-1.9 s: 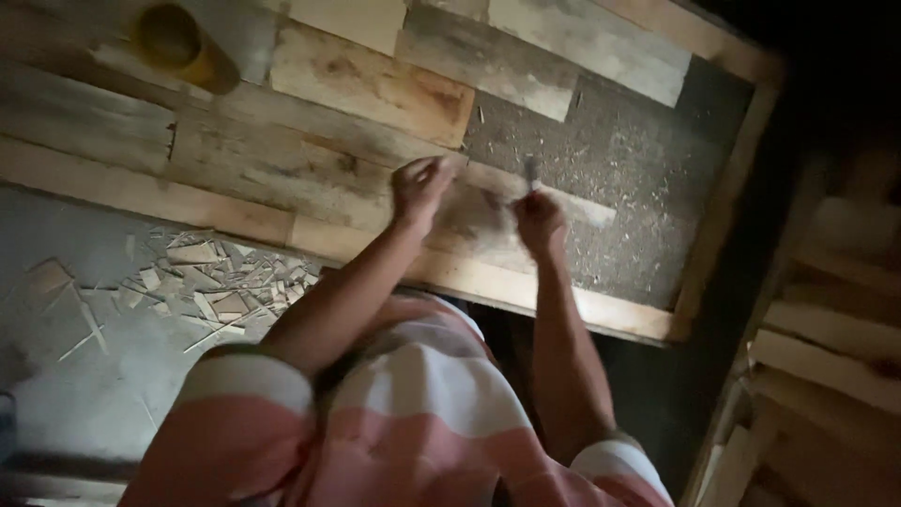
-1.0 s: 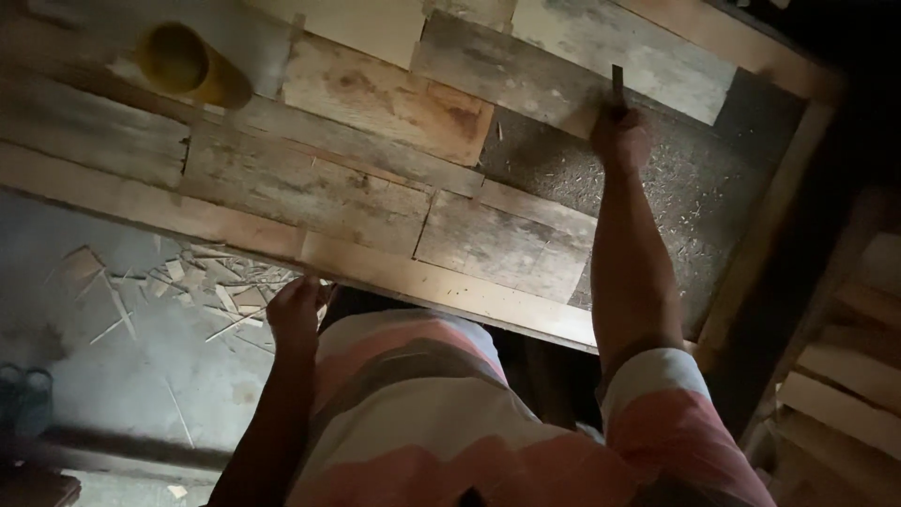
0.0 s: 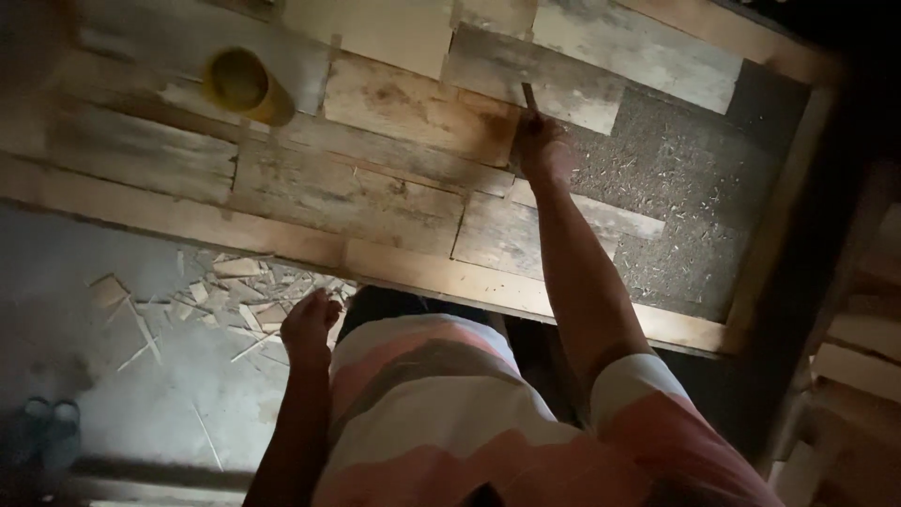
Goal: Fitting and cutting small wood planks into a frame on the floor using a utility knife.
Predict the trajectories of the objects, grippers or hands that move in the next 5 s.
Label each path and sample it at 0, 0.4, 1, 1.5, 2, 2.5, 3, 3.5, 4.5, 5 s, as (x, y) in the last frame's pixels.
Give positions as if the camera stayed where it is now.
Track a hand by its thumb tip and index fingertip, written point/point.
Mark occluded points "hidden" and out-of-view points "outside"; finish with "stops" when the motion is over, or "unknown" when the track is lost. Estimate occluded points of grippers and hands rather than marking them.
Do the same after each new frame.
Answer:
red utility knife: (532, 110) (499, 137) (305, 295) (373, 300) (425, 296) (449, 294) (462, 269) (482, 262) (481, 306) (471, 321)
left hand: (322, 297)/(329, 294) (294, 296)/(302, 291) (245, 294)/(247, 300) (265, 288)/(258, 294) (280, 266)/(298, 279) (300, 274)/(310, 277) (357, 283)/(348, 289) (415, 278)/(408, 240) (418, 266)/(427, 230) (422, 255)/(434, 222)
right hand: (525, 117)/(531, 128) (487, 159)/(491, 154) (302, 317)/(310, 307) (369, 318)/(378, 316) (417, 318)/(422, 319) (441, 313)/(452, 310) (452, 291)/(467, 285) (471, 276)/(485, 263) (472, 316)/(477, 311) (459, 331)/(466, 331)

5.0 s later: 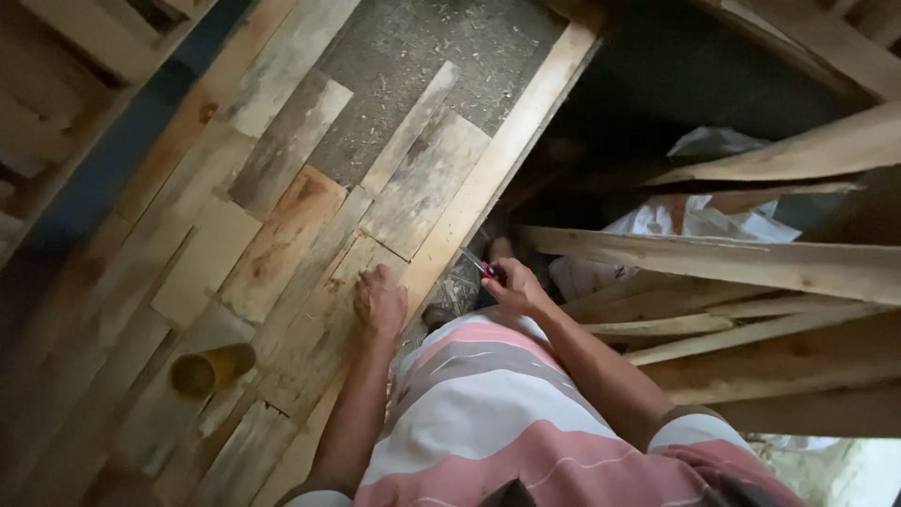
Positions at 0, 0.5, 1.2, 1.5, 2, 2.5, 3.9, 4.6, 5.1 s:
red utility knife: (483, 266) (529, 196) outside outside outside outside (457, 40) (463, 33) (446, 37)
pale cracked wood plank with a knot: hidden hidden outside outside outside outside (386, 32) (409, 29) (394, 37)
left hand: (404, 288)/(380, 267) (388, 272)/(377, 274) (411, 279)/(377, 273) (411, 278)/(377, 273) (414, 276)/(381, 273) (387, 244)/(357, 247) (345, 169)/(337, 160) (347, 198)/(333, 182) (355, 201)/(331, 174)
right hand: (484, 283)/(491, 273) (519, 205)/(517, 202) outside outside outside outside (429, 39)/(435, 12) (439, 33)/(443, 37) (424, 44)/(429, 43)

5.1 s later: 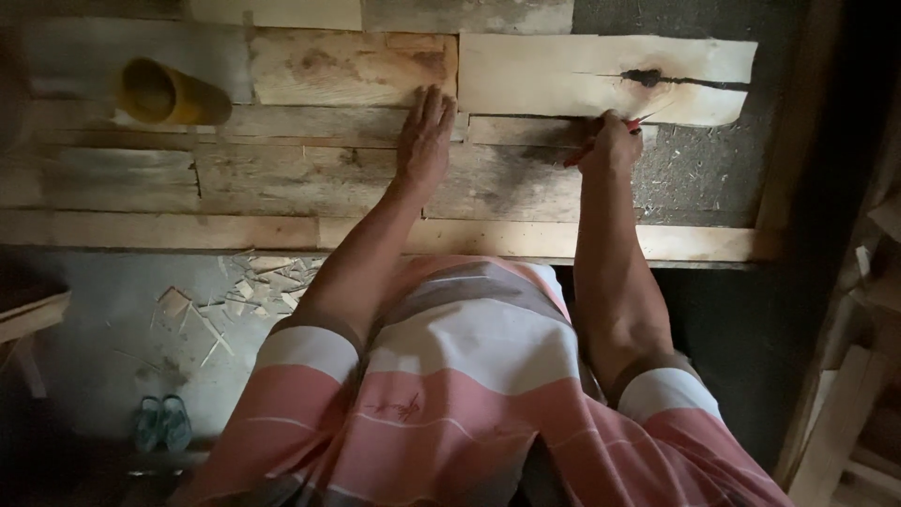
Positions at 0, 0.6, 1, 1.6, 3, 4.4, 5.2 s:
red utility knife: (628, 127) (625, 127) (628, 127) (630, 127) (663, 127) (657, 143) (643, 84)
left hand: (432, 132)/(445, 94) (435, 129)/(454, 92) (434, 134)/(457, 93) (432, 135)/(458, 93) (432, 134)/(458, 90) (574, 108)/(595, 83) (591, 113)/(610, 83)
right hand: (611, 109)/(614, 113) (606, 115)/(608, 118) (608, 113)/(610, 114) (608, 115)/(605, 121) (645, 111)/(647, 123) (648, 165)/(668, 133) (625, 98)/(645, 76)

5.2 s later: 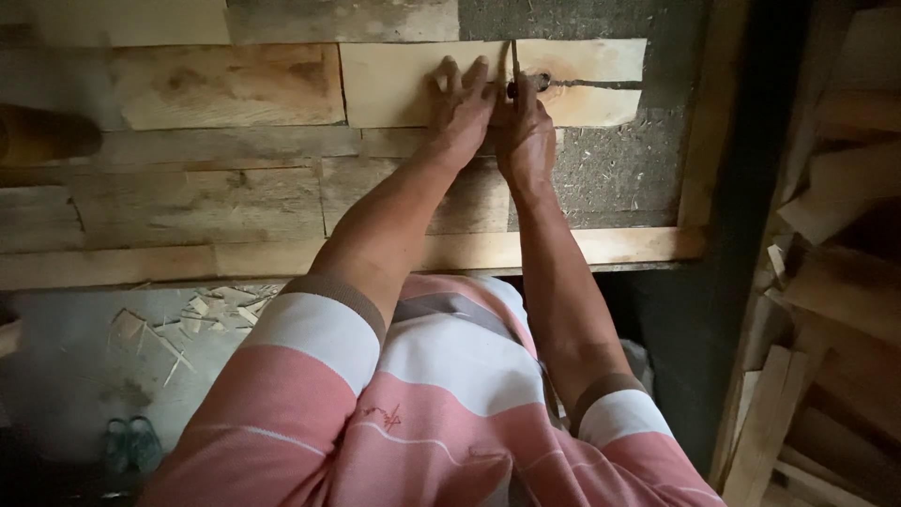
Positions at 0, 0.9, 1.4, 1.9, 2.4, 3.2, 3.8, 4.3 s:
red utility knife: (517, 82) (518, 77) (514, 89) (514, 105) (514, 67) (513, 77) (513, 107) (516, 77)
left hand: (481, 112)/(495, 78) (485, 104)/(502, 73) (474, 120)/(504, 61) (482, 108)/(499, 75) (479, 111)/(489, 86) (471, 110)/(487, 74) (475, 123)/(497, 88) (475, 118)/(497, 82)
right hand: (500, 98)/(518, 72) (528, 102)/(512, 76) (527, 113)/(513, 84) (521, 132)/(511, 108) (508, 89)/(515, 62) (523, 98)/(510, 80) (523, 130)/(512, 113) (517, 103)/(517, 75)

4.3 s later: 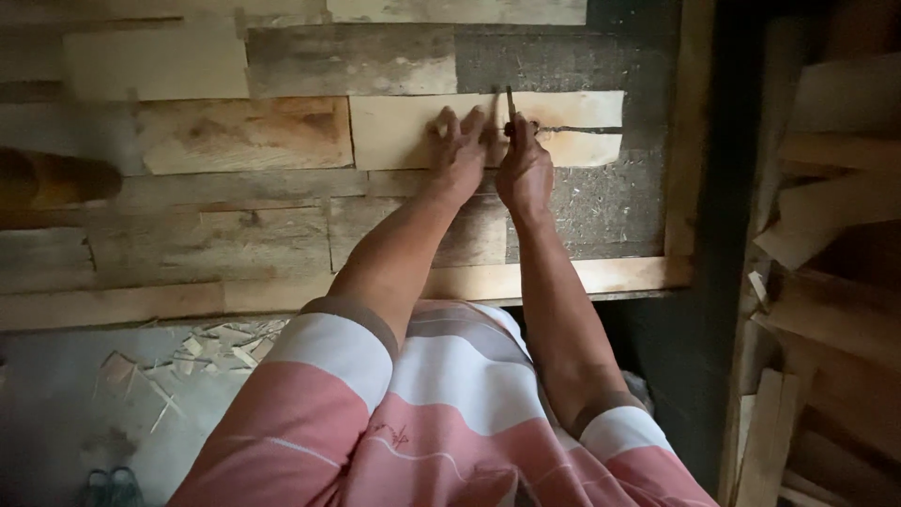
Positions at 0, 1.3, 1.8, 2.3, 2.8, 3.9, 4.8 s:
red utility knife: (511, 120) (510, 144) (519, 154) (512, 163) (509, 169) (503, 178) (504, 191)
pale cracked wood plank with a knot: (487, 131) (471, 138) (439, 133) (437, 134) (434, 137) (429, 129) (427, 126)
left hand: (473, 155)/(493, 123) (479, 164)/(498, 116) (477, 157)/(491, 126) (484, 155)/(495, 137) (473, 161)/(493, 139) (492, 158)/(490, 132) (487, 158)/(489, 129)
right hand: (513, 142)/(512, 118) (518, 165)/(507, 148) (527, 182)/(521, 153) (513, 186)/(518, 158) (517, 196)/(512, 162) (512, 205)/(503, 178) (508, 216)/(504, 197)

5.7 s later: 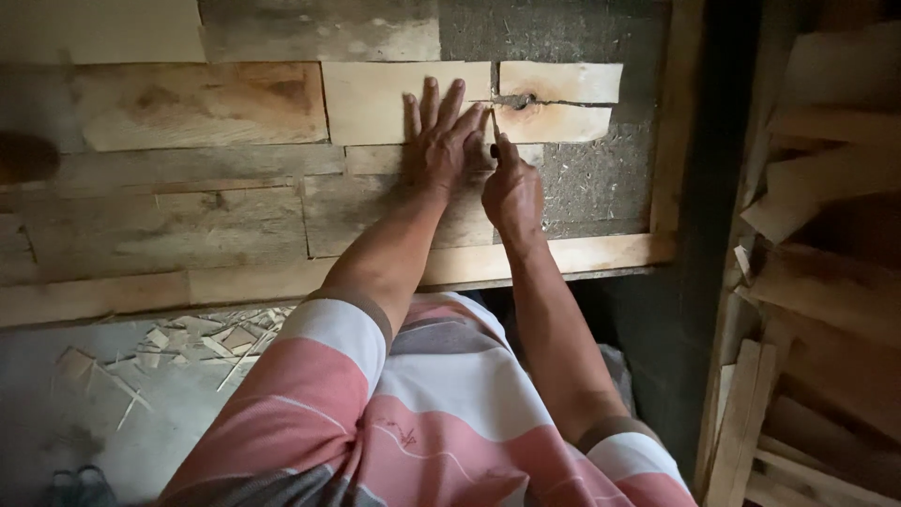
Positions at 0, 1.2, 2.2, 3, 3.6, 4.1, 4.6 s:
red utility knife: (496, 138) (498, 171) (499, 135) (497, 136) (499, 166) (512, 143) (499, 142)
right hand: (505, 168)/(500, 134) (505, 198)/(497, 179) (506, 164)/(505, 131) (510, 160)/(497, 128) (511, 188)/(501, 167) (517, 170)/(515, 144) (508, 164)/(503, 135)

